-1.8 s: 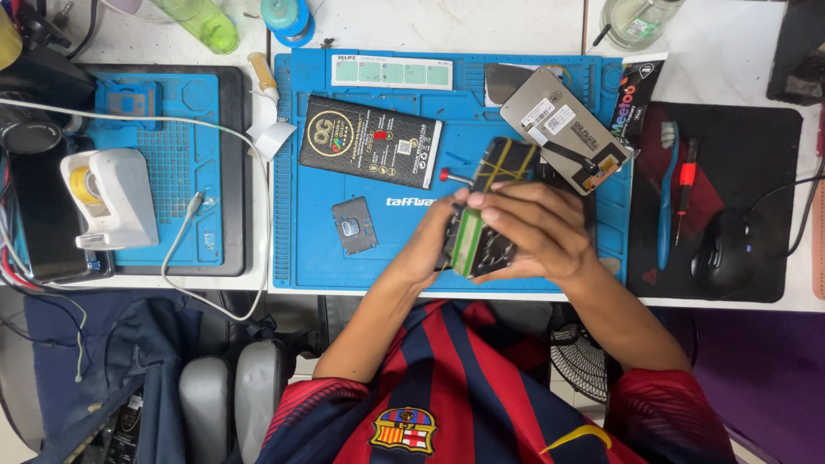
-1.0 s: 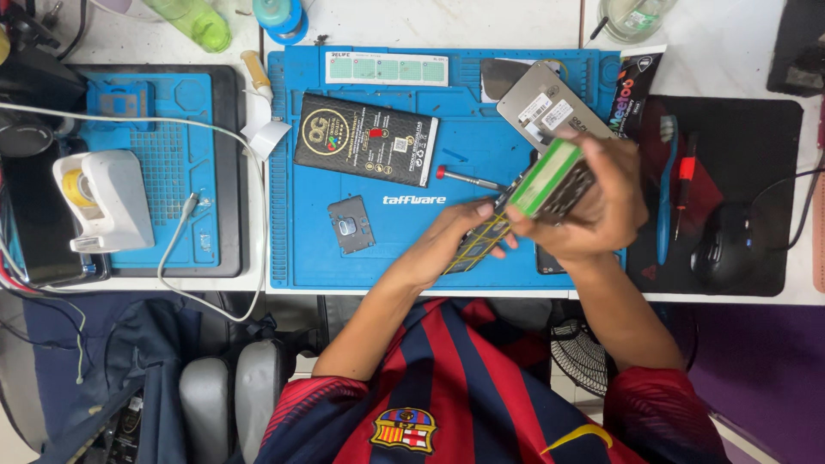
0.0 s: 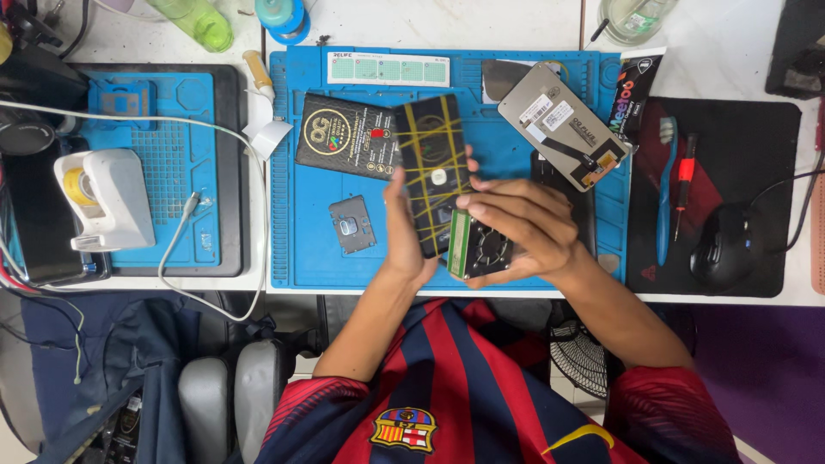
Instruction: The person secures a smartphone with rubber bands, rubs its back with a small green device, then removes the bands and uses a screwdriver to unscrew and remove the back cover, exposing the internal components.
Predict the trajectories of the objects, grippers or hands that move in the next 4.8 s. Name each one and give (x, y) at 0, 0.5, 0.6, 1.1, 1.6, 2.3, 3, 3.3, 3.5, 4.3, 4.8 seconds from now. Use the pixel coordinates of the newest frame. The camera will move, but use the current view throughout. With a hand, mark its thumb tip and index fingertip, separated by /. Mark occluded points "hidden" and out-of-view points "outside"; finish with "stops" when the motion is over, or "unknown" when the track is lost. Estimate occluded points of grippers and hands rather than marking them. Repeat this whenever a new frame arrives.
black smartphone: (436, 175) (493, 217) (487, 212) (479, 198) (453, 187) (483, 198) (485, 218) (457, 189) (470, 196) (465, 192) (471, 196)
small green and black fan device: (480, 245) (592, 172) (552, 189) (507, 218) (470, 255) (484, 238) (540, 198) (483, 245) (489, 233) (491, 217) (535, 178)
left hand: (396, 165)/(461, 149) (475, 204)/(515, 220) (472, 196)/(511, 217) (459, 184)/(498, 201) (414, 177)/(473, 170) (458, 189)/(497, 198) (475, 196)/(515, 224) (416, 175)/(471, 166) (440, 179)/(489, 179) (432, 177)/(475, 175) (436, 176)/(489, 185)
right hand: (453, 277)/(475, 204) (535, 198)/(640, 130) (501, 231)/(583, 156) (472, 253)/(529, 187) (454, 282)/(475, 216) (459, 269)/(497, 202) (488, 235)/(571, 161) (458, 280)/(490, 205) (464, 269)/(500, 197) (459, 247)/(503, 180) (490, 206)/(562, 135)

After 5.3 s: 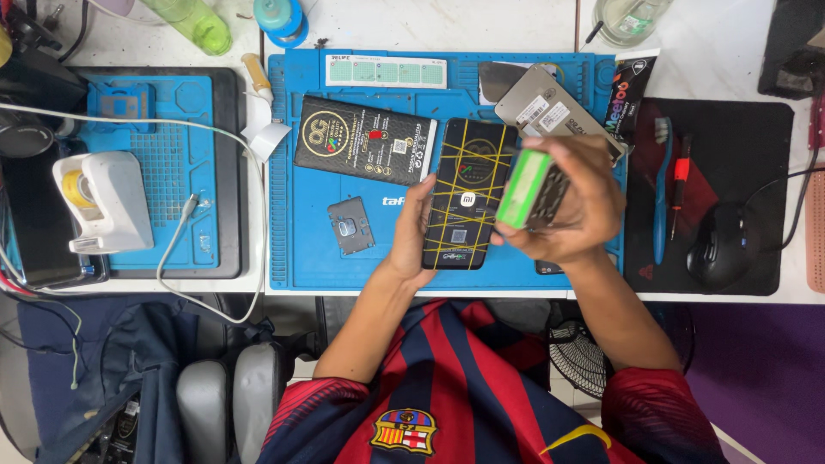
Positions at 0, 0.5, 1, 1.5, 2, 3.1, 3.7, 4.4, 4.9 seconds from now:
black smartphone: (467, 195) (468, 199) (471, 200) (487, 187) (469, 167) (492, 179) (479, 169) (495, 189) (505, 208)
small green and black fan device: (532, 191) (571, 188) (595, 168) (606, 173) (583, 209) (537, 240) (545, 212) (551, 175) (573, 146)
left hand: (430, 175)/(488, 178) (426, 170)/(505, 181) (429, 167)/(508, 175) (443, 150)/(526, 164) (414, 144)/(503, 150) (449, 193)/(503, 170) (442, 172)/(495, 158) (465, 190)/(504, 179) (469, 208)/(526, 202)
right hand: (493, 232)/(553, 150) (533, 228)/(600, 139) (553, 211)/(630, 117) (576, 235)/(639, 105) (558, 264)/(593, 152) (526, 285)/(531, 198) (540, 258)/(546, 170) (527, 220)/(555, 132) (533, 193)/(579, 95)

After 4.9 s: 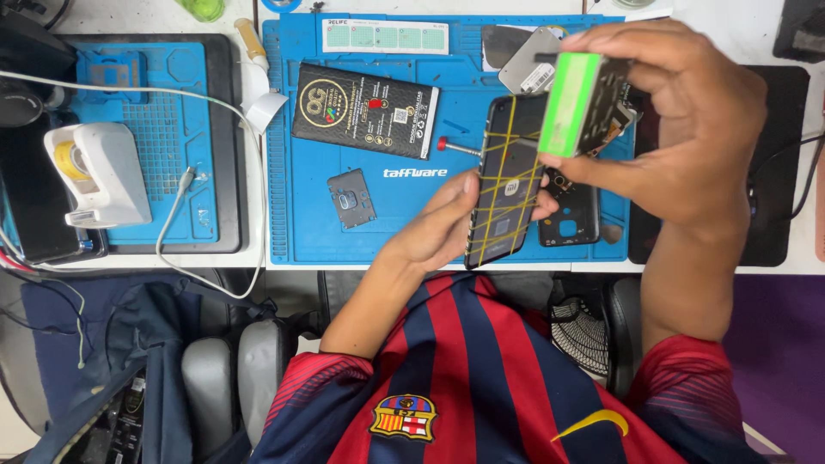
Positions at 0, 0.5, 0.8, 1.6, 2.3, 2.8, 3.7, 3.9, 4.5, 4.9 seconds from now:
black smartphone: (508, 180) (501, 171) (489, 150) (501, 188) (462, 135) (510, 185) (476, 153) (502, 179) stops
small green and black fan device: (583, 106) (540, 180) (511, 218) (524, 177) (548, 213) (569, 154) (546, 232) (574, 174) (558, 179) (565, 173)
left hand: (470, 180)/(530, 174) (468, 170)/(515, 165) (446, 157)/(497, 151) (474, 176)/(522, 177) (409, 135)/(487, 111) (481, 187)/(526, 170) (437, 161)/(492, 135) (470, 181)/(512, 163) (468, 173)/(514, 167) (467, 168)/(523, 167)
right hand: (539, 160)/(591, 47) (520, 225)/(530, 131) (509, 257)/(501, 172) (517, 218)/(527, 132) (536, 250)/(529, 171) (535, 209)/(585, 106) (545, 273)/(517, 194) (555, 218)/(582, 125) (535, 221)/(552, 124) (533, 216)/(565, 119)

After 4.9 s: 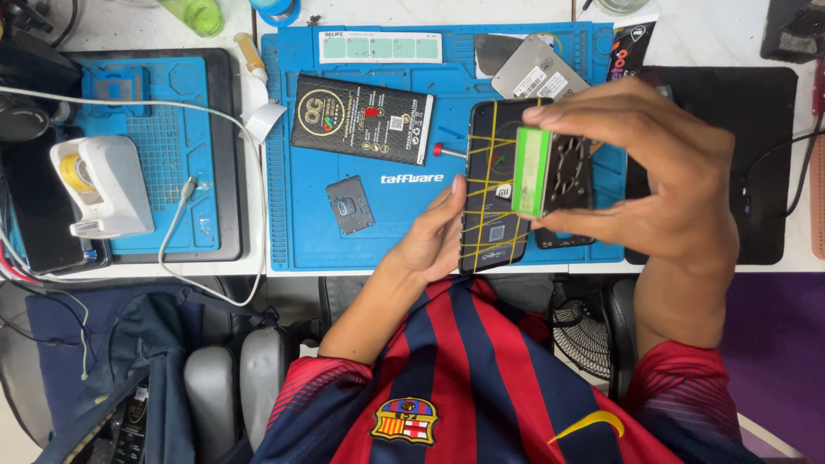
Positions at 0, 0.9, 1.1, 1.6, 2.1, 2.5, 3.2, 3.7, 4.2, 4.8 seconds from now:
black smartphone: (501, 186) (466, 172) (464, 175) (427, 210) (419, 228) (441, 243) (439, 190) (444, 174) (454, 165) (446, 157)
small green and black fan device: (550, 174) (652, 166) (649, 166) (642, 167) stops
yellow rubber band: hidden hidden hidden (428, 173) (405, 166) (447, 167) (457, 105) (450, 101) stops
left hand: (461, 174)/(515, 172) (416, 149)/(503, 145) (414, 158)/(499, 155) (386, 203)/(451, 204) (373, 212)/(452, 207) (408, 219)/(466, 232) (446, 228)/(413, 161) (459, 219)/(399, 143) (474, 207)/(407, 137) (465, 199)/(398, 135)
right hand: (523, 218)/(549, 123) (620, 176)/(676, 127) (562, 175)/(579, 159) (456, 175)/(457, 169) (446, 149)/(448, 144) (447, 149)/(453, 149) (466, 99)/(470, 94) (497, 190)/(474, 177) (489, 188)/(482, 168) (478, 187)/(497, 169)

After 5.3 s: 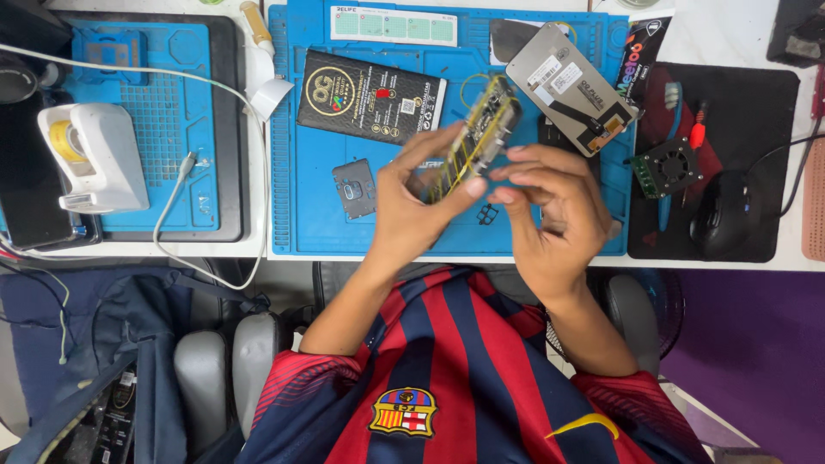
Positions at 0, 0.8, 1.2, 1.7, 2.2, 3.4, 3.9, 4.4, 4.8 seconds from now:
black smartphone: (472, 148) (490, 160) (478, 154) (470, 126) (479, 127) (476, 124) (472, 126) (485, 128) (491, 137)
left hand: (481, 185)/(465, 128) (502, 201)/(475, 135) (498, 200)/(439, 128) (481, 158)/(433, 102) (499, 160)/(434, 102) (498, 163)/(457, 94) (489, 165)/(460, 86) (487, 173)/(470, 91) (487, 184)/(474, 104)
right hand: (501, 186)/(519, 175) (510, 183)/(522, 172) (482, 200)/(499, 185) (477, 153)/(481, 146) (539, 136)/(537, 135) (475, 104)/(482, 103) (492, 65)/(498, 65) (518, 56)/(521, 66) (532, 79)/(529, 80)

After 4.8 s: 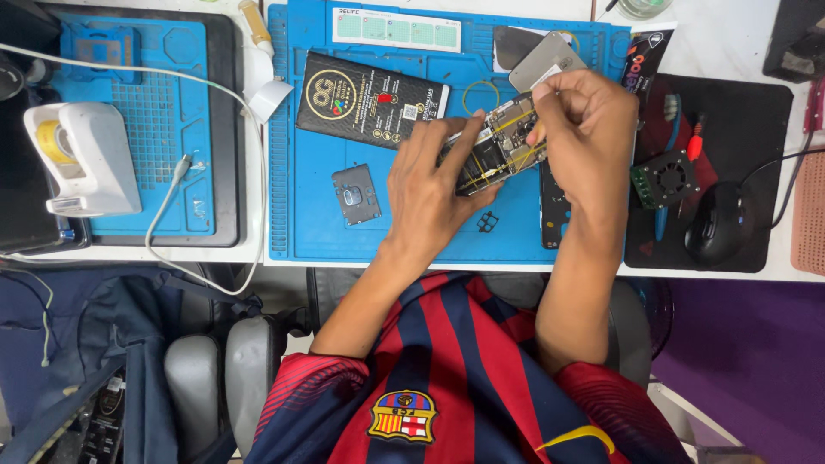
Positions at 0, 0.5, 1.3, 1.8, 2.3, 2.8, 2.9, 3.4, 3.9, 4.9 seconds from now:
black smartphone: (498, 144) (496, 136) (468, 138) (485, 160) (497, 177) (461, 187) (438, 178) (422, 146) (438, 134) (380, 123)
yellow rubber band: (522, 131) (522, 111) (492, 156) (498, 166) (516, 138) (526, 109) (524, 111) (494, 98) stops
yellow rubber band: hidden hidden hidden hidden hidden hidden hidden (428, 210) (446, 202) (471, 176)
left hand: (491, 190)/(483, 112) (492, 179)/(474, 104) (483, 168)/(455, 111) (495, 197)/(483, 128) (500, 226)/(486, 152) (464, 216)/(455, 152) (420, 182)/(459, 157) (373, 133)/(452, 108) (387, 129)/(465, 107) (358, 149)/(386, 93)
right hand: (539, 88)/(535, 88) (562, 91)/(556, 96) (516, 158)/(518, 153) (508, 168)/(520, 163) (548, 130)/(550, 128) (534, 97)/(540, 101) (528, 104)/(537, 104) (490, 168)/(499, 159) (478, 203)/(482, 190) (503, 203)/(491, 197)

